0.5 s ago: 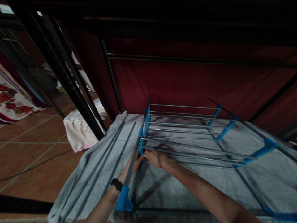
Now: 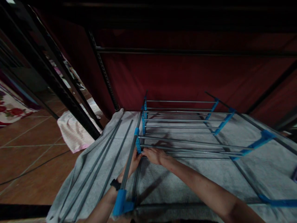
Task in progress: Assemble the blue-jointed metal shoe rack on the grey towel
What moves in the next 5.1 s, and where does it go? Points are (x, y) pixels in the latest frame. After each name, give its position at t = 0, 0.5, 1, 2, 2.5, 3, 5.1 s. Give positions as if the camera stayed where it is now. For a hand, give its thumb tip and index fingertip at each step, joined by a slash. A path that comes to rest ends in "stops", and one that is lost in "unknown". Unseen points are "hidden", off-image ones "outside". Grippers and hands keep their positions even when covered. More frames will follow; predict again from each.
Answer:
metal shoe rack with blue joints: (188, 136) (186, 136) (184, 136) (183, 138) (182, 138) (182, 138) (190, 135)
right hand: (143, 155)/(143, 155) (143, 155)/(143, 156) (143, 155)/(143, 156) (142, 154)/(141, 153) (182, 165)/(175, 162) (261, 153)/(262, 143) (261, 143)/(252, 135)

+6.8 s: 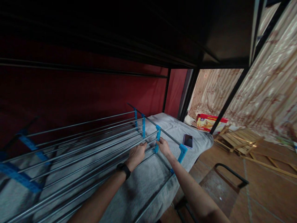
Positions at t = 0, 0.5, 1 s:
metal shoe rack with blue joints: (111, 158) (101, 170) (101, 170)
left hand: (142, 148)/(147, 144) (121, 217)/(132, 191) unknown
right hand: (156, 141)/(155, 141) (149, 159)/(145, 153) (86, 181)/(75, 184)

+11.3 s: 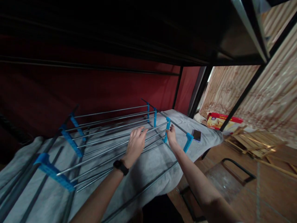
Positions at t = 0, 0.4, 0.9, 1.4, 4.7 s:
metal shoe rack with blue joints: hidden (125, 147) (125, 147) (125, 147) (125, 140)
left hand: (144, 137)/(148, 131) (121, 173)/(126, 168) (109, 195)/(115, 187) (112, 157)/(116, 154) (125, 144)/(130, 145)

